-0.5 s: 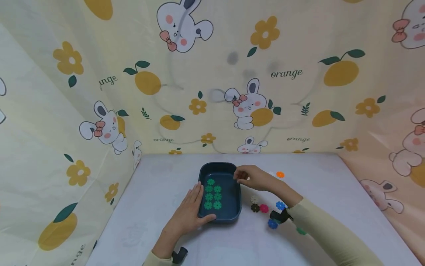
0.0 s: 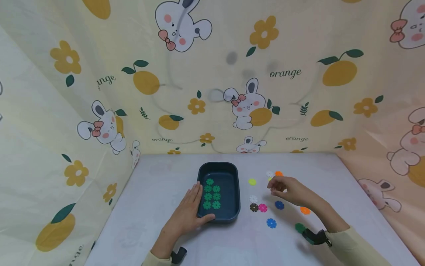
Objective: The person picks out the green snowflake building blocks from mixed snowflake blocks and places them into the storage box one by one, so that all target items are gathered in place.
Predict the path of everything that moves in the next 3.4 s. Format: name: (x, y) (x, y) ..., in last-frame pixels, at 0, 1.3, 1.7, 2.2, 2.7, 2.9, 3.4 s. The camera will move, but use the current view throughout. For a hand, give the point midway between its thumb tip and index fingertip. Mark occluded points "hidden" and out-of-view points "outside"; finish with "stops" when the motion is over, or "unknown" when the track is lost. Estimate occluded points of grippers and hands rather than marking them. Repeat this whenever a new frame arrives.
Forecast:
green snowflake block: (299, 228) (293, 221) (266, 198) (235, 181) (220, 176) (217, 177) (217, 181)
right hand: (273, 192) (295, 219) (271, 198) (240, 180) (225, 175) (222, 175) (222, 178)

